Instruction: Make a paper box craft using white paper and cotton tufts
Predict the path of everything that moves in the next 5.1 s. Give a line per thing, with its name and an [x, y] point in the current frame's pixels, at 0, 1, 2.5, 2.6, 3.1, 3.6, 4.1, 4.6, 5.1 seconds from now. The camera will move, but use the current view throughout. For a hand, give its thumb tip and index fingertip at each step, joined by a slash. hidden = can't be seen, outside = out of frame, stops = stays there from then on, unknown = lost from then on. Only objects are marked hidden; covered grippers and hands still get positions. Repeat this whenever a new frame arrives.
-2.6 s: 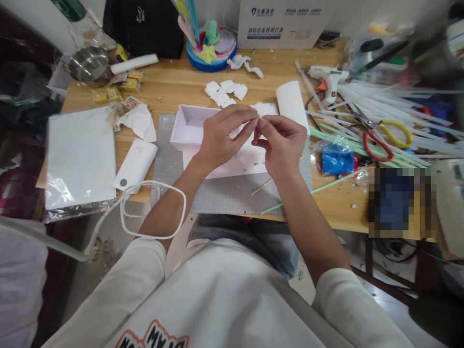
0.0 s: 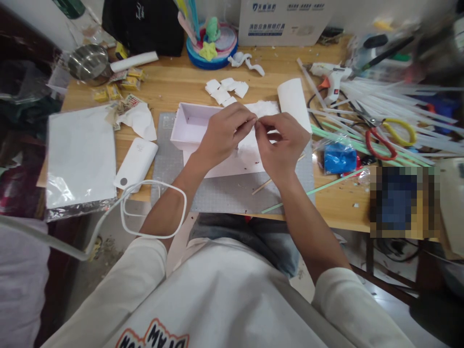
small white tissue piece: [256, 120] [258, 119] [255, 114] [256, 114] [269, 112] [286, 106] [268, 162] [255, 188] [257, 185]
small white tissue piece: hidden hidden [247, 113] [246, 112] [239, 108] [228, 128] hidden hidden hidden
left hand: [256, 122]/[256, 125] [259, 119]/[257, 124] [255, 109]/[247, 123] [254, 106]/[246, 122] [241, 100]/[236, 118] [220, 152]/[220, 139] [222, 146]/[221, 129] [254, 192]/[251, 185] [253, 183]/[257, 183]
right hand: [258, 123]/[254, 126] [261, 116]/[259, 124] [259, 112]/[257, 122] [262, 111]/[259, 123] [271, 106]/[269, 121] [281, 100]/[277, 118] [263, 163]/[261, 169] [253, 190]/[248, 193] [289, 177]/[279, 172]

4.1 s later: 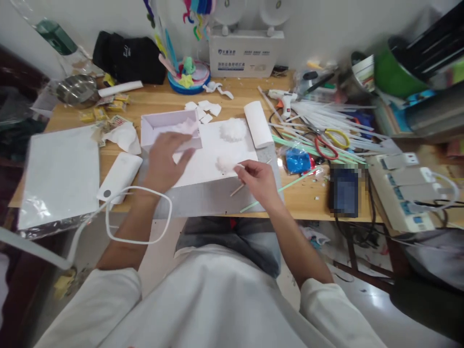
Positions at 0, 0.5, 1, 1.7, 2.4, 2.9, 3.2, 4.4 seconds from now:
thin wooden stick: [241, 187] [241, 187] [241, 187] [265, 173] [265, 163] [256, 183] [254, 182] [262, 169]
small white tissue piece: [239, 166] [231, 189] [234, 188] [227, 175] [230, 170] stops
left hand: [199, 155]/[198, 141] [230, 193]/[229, 188] [231, 186]/[234, 187] [224, 176]/[227, 176] [227, 170]/[228, 171] [228, 168]/[228, 168] [228, 168]/[228, 168] [225, 170]/[228, 163]
right hand: [234, 167]/[235, 173] [229, 191]/[226, 195] [260, 179]/[253, 176] [252, 174]/[253, 173] [253, 165]/[254, 164] [247, 180]/[242, 181] [247, 179]/[242, 180] [253, 169]/[251, 172]

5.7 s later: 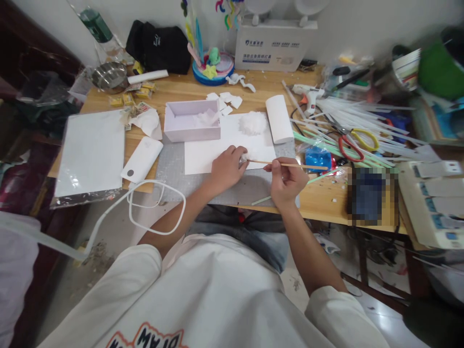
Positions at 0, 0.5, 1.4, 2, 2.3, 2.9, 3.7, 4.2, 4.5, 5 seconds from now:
thin wooden stick: [286, 164] [284, 160] [289, 159] [286, 163] [285, 163] [283, 164] [277, 170] [276, 170] [275, 170] [266, 144]
small white tissue piece: hidden hidden hidden hidden [214, 119] [239, 138] [247, 158] stops
left hand: [247, 161]/[246, 154] [246, 160]/[245, 154] [250, 156]/[245, 153] [232, 138]/[233, 133] [221, 122]/[219, 117] [240, 136]/[241, 136] [249, 157]/[250, 156] [249, 156]/[250, 155] [249, 156]/[249, 155] [240, 163]/[249, 156]
right hand: [272, 162]/[269, 164] [273, 158]/[270, 160] [278, 157]/[275, 159] [275, 159]/[272, 161] [275, 160]/[272, 163] [273, 161]/[270, 162] [270, 167]/[264, 171] [267, 167]/[262, 169] [268, 167]/[262, 169] [253, 151]/[253, 154]

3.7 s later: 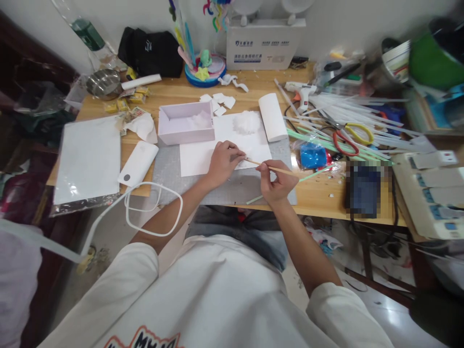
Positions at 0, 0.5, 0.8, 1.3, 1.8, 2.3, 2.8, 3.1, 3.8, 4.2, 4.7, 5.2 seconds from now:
thin wooden stick: [271, 168] [270, 168] [270, 168] [259, 144] [271, 146] [274, 152] [278, 152] stops
small white tissue piece: hidden hidden hidden hidden hidden hidden hidden hidden hidden [219, 127] [239, 159] [244, 165]
left hand: [244, 156]/[246, 156] [244, 156]/[245, 155] [244, 156]/[245, 155] [236, 163]/[244, 156] [245, 161]/[245, 154] [240, 159]/[245, 154] [241, 157]/[245, 154] [240, 158]/[245, 153] [204, 124]/[206, 126] [221, 125]/[217, 127] [242, 153]/[239, 157] [247, 169]/[245, 171]
right hand: [264, 166]/[259, 170] [262, 166]/[257, 168] [262, 166]/[257, 168] [247, 150]/[247, 154] [273, 140]/[270, 148] [270, 149]/[267, 155] [271, 149]/[268, 155] [270, 150]/[267, 155] stops

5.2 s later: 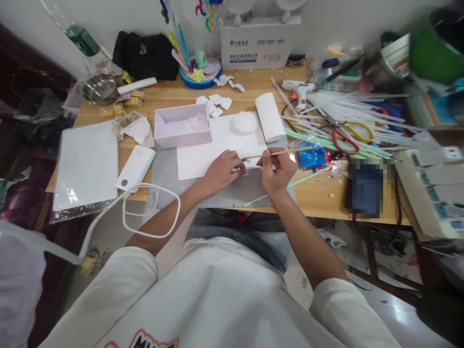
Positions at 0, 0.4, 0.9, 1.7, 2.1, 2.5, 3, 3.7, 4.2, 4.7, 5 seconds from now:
thin wooden stick: [276, 153] [280, 152] [281, 161] [275, 161] [275, 160] [257, 145] [273, 151] stops
small white tissue piece: [242, 166] [242, 161] [242, 159] [242, 159] [242, 159] [240, 156] [238, 159] hidden hidden hidden hidden
small white tissue piece: hidden hidden hidden hidden hidden hidden hidden hidden hidden [217, 125] [243, 172]
left hand: [245, 171]/[244, 172] [244, 160]/[245, 161] [242, 159]/[244, 158] [243, 155]/[245, 156] [243, 154]/[245, 154] [235, 157]/[244, 152] [242, 160]/[245, 154] [188, 118]/[189, 119] [194, 119]/[193, 120] [220, 133]/[217, 123] [243, 174]/[242, 174]
right hand: [266, 152]/[262, 157] [268, 151]/[265, 157] [270, 158]/[265, 164] [264, 158]/[260, 165] [261, 158]/[258, 164] [248, 148]/[248, 153] [266, 148]/[263, 156] [261, 151]/[258, 157] stops

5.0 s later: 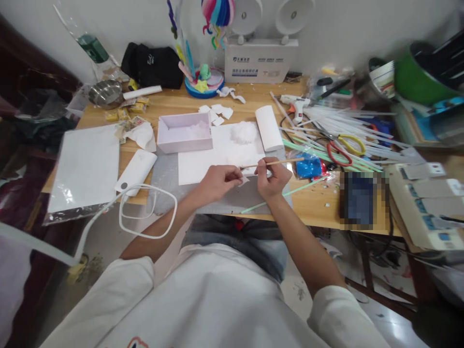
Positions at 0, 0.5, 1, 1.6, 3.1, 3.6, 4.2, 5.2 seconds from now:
small white tissue piece: [243, 180] [241, 171] [241, 171] [241, 171] [238, 166] hidden hidden hidden
left hand: [243, 182]/[242, 182] [240, 169]/[242, 169] [240, 169]/[243, 168] [238, 169]/[242, 167] [242, 167]/[243, 162] [197, 126]/[195, 127] [194, 129]/[195, 128] [241, 168]/[243, 168]

